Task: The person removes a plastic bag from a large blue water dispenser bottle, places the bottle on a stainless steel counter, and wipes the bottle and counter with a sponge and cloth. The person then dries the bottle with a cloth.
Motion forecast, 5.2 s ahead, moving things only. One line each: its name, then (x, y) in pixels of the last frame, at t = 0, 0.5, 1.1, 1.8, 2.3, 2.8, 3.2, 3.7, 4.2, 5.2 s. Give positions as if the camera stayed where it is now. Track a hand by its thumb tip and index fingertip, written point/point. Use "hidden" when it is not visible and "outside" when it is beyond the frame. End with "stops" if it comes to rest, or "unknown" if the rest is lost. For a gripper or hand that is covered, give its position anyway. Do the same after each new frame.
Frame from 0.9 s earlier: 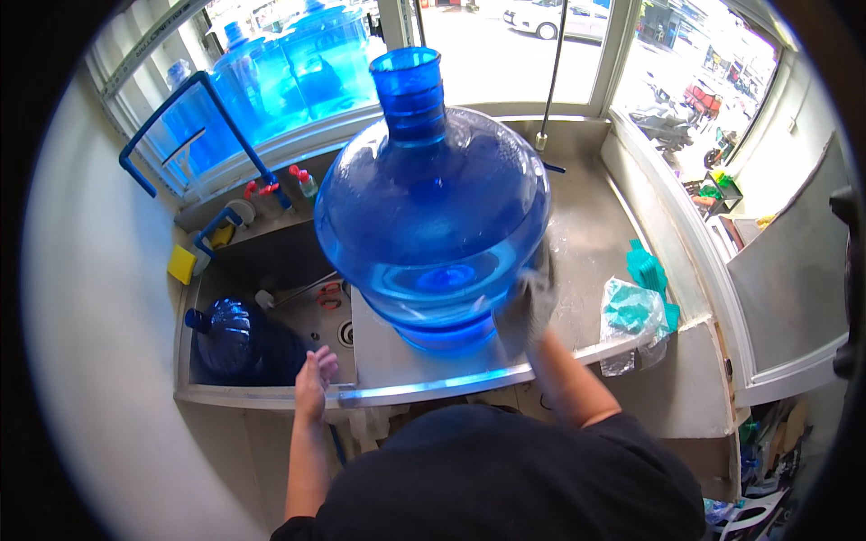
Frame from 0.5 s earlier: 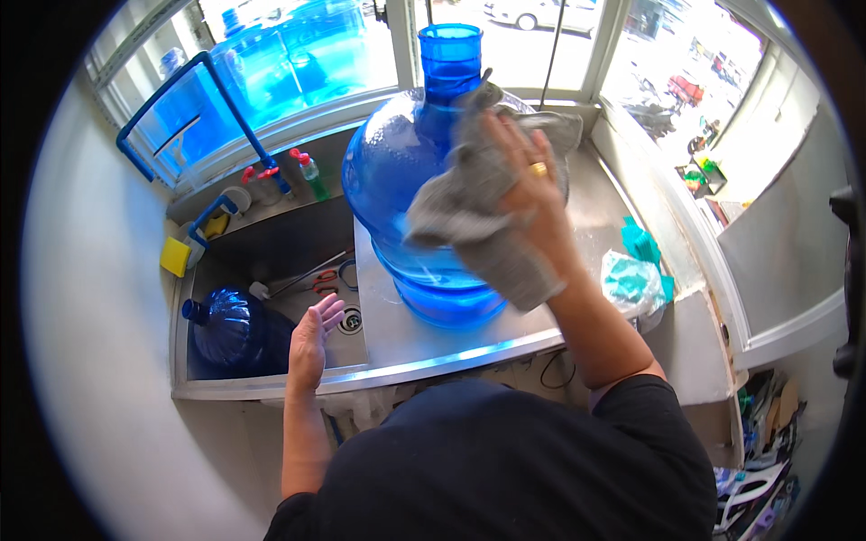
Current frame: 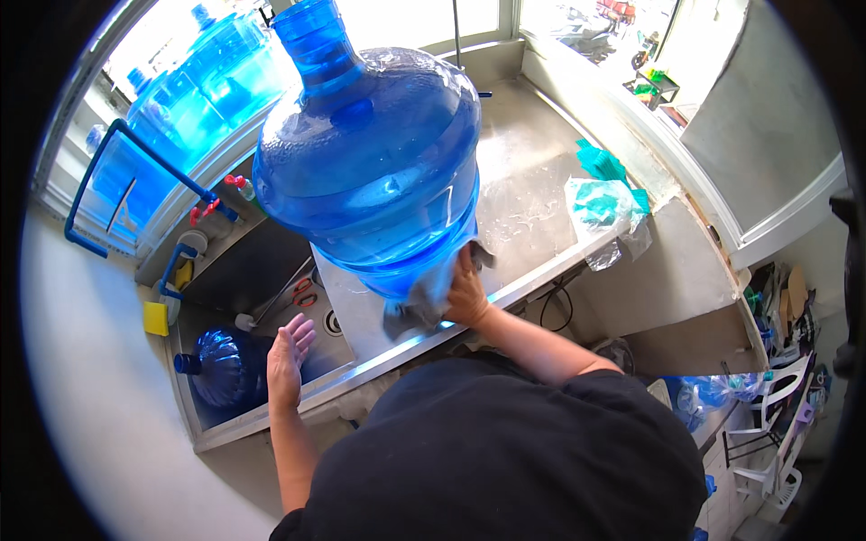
gray cloth: (432, 293) (454, 242) (483, 234) (337, 75) (499, 149) (283, 180) (309, 106) (312, 122) (316, 138) (449, 237)
left hand: (279, 328)/(300, 316) (308, 306)/(326, 298) (355, 302)/(362, 300) (362, 301)/(377, 304) (374, 289)/(385, 287) (394, 362)/(282, 257) (331, 94)/(348, 62) (350, 131)/(365, 119) (323, 163)/(312, 125) (472, 233)/(469, 210)
right hand: (415, 295)/(409, 267) (426, 240)/(425, 216) (437, 240)/(449, 185) (344, 104)/(319, 85) (435, 160)/(434, 119) (328, 227)/(273, 151) (353, 118)/(362, 65) (397, 114)/(403, 80) (423, 95)/(405, 76) (600, 188)/(565, 168)

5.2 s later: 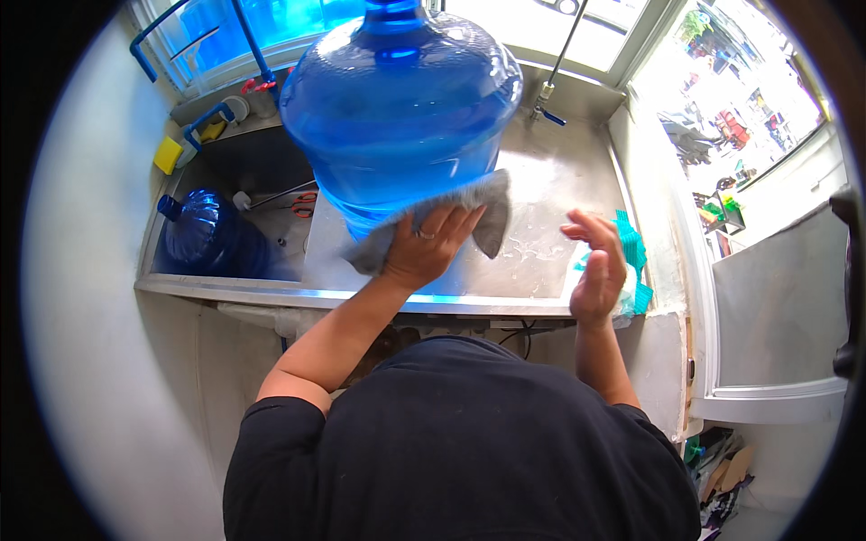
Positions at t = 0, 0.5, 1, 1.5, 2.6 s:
gray cloth: (440, 220) (476, 206) (501, 174) (476, 54) (429, 103)
left hand: (463, 230)/(472, 207) (459, 257)/(483, 209) (258, 129)/(244, 99) (278, 156)/(263, 116) (307, 196)/(253, 96)
right hand: (597, 253)/(577, 217) (468, 260)/(478, 212) (433, 220)/(502, 154) outside/(415, 26) (402, 95)/(445, 44)

